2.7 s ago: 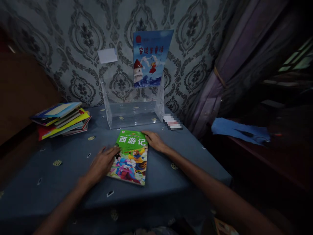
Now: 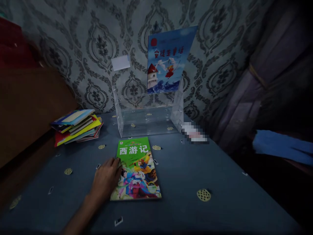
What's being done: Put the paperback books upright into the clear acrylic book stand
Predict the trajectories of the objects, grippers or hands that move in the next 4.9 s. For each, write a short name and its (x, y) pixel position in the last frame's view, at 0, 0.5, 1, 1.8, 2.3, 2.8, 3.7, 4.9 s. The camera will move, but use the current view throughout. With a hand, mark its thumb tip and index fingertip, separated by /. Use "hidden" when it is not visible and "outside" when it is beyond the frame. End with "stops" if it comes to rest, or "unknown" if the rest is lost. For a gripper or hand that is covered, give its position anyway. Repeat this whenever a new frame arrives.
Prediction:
left hand: (119, 167)/(120, 164) (119, 167)/(120, 161) (147, 199)/(149, 184) (148, 201)/(149, 184) (122, 159)/(122, 151) (146, 188)/(147, 170) (149, 193)/(151, 185) (153, 152)/(145, 147)

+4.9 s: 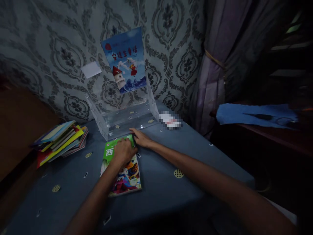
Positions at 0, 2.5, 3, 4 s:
green Journey to the West paperback: (120, 164) (114, 168) (115, 166) (112, 161)
left hand: (134, 147)/(128, 144) (161, 231)/(161, 231) (104, 167)/(103, 159) (121, 166)/(124, 154)
right hand: (135, 138)/(128, 130) (136, 144)/(134, 141) (127, 154)/(123, 151) (125, 151)/(122, 146)

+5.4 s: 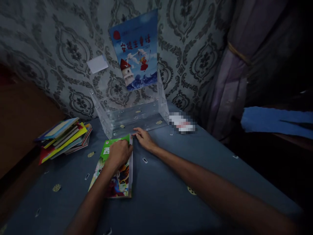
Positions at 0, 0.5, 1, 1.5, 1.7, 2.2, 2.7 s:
left hand: (129, 144)/(126, 148) (132, 145)/(127, 146) (122, 177)/(124, 162) (120, 192)/(127, 176) (118, 193)/(125, 179) (104, 151)/(106, 146) (104, 147)/(105, 147)
right hand: (136, 134)/(131, 130) (134, 137)/(128, 133) (132, 142)/(127, 139) (122, 160)/(119, 152) (119, 175)/(114, 163) (121, 172)/(122, 154) (127, 158)/(125, 146)

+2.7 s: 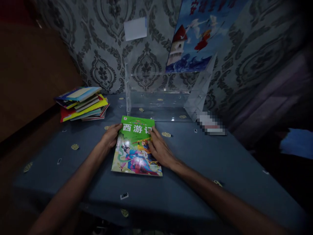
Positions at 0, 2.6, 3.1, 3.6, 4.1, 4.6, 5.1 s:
green Journey to the West paperback: (137, 146) (151, 146) (151, 147) (152, 148) (154, 143) (156, 138) (157, 139)
left hand: (126, 124)/(127, 124) (140, 123)/(135, 119) (134, 119)/(135, 122) (129, 118)/(138, 122) (132, 117)/(144, 120) (136, 119)/(149, 122) (140, 125)/(147, 127)
right hand: (148, 141)/(147, 129) (171, 123)/(162, 124) (168, 122)/(162, 125) (166, 124)/(159, 127) (171, 120)/(163, 123) (176, 117)/(167, 121) (177, 116)/(166, 120)

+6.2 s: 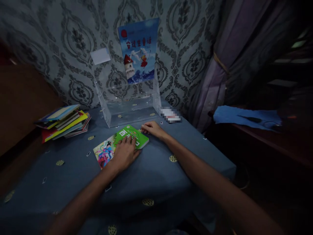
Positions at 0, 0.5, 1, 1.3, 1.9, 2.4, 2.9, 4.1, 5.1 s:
green Journey to the West paperback: (121, 148) (121, 147) (120, 148) (118, 154) (120, 148) (121, 148) (119, 145) (122, 150) (134, 147)
left hand: (140, 150)/(136, 139) (138, 143)/(135, 144) (134, 157)/(134, 144) (121, 153)/(123, 144) (119, 140)/(120, 136) (122, 140)/(122, 135) (137, 148)/(138, 139) (121, 140)/(120, 135) (120, 132)/(122, 127)
right hand: (140, 126)/(141, 131) (138, 126)/(139, 132) (135, 131)/(139, 138) (135, 137)/(135, 140) (135, 138)/(133, 137) (139, 138)/(136, 135) (145, 135)/(140, 133) (144, 143)/(141, 136) (127, 134)/(123, 129)

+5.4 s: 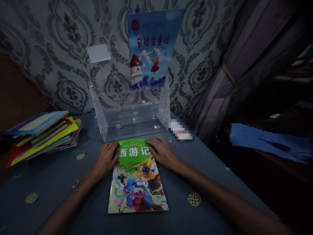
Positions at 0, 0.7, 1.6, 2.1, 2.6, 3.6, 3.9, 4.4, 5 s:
green Journey to the West paperback: (136, 175) (135, 171) (133, 173) (133, 176) (137, 174) (142, 124) (139, 169) (137, 172) (140, 173)
left hand: (119, 150)/(120, 144) (150, 168)/(158, 164) (135, 226)/(146, 212) (107, 224)/(122, 210) (108, 202)/(119, 188) (128, 149)/(136, 136) (143, 200)/(151, 184) (118, 170)/(120, 160) (116, 169)/(117, 157)
right hand: (149, 148)/(142, 141) (152, 145)/(146, 138) (151, 196)/(141, 177) (117, 189)/(106, 182) (133, 145)/(130, 139) (161, 120)/(152, 112) (159, 140)/(152, 136) (130, 168)/(124, 156) (142, 162)/(138, 150)

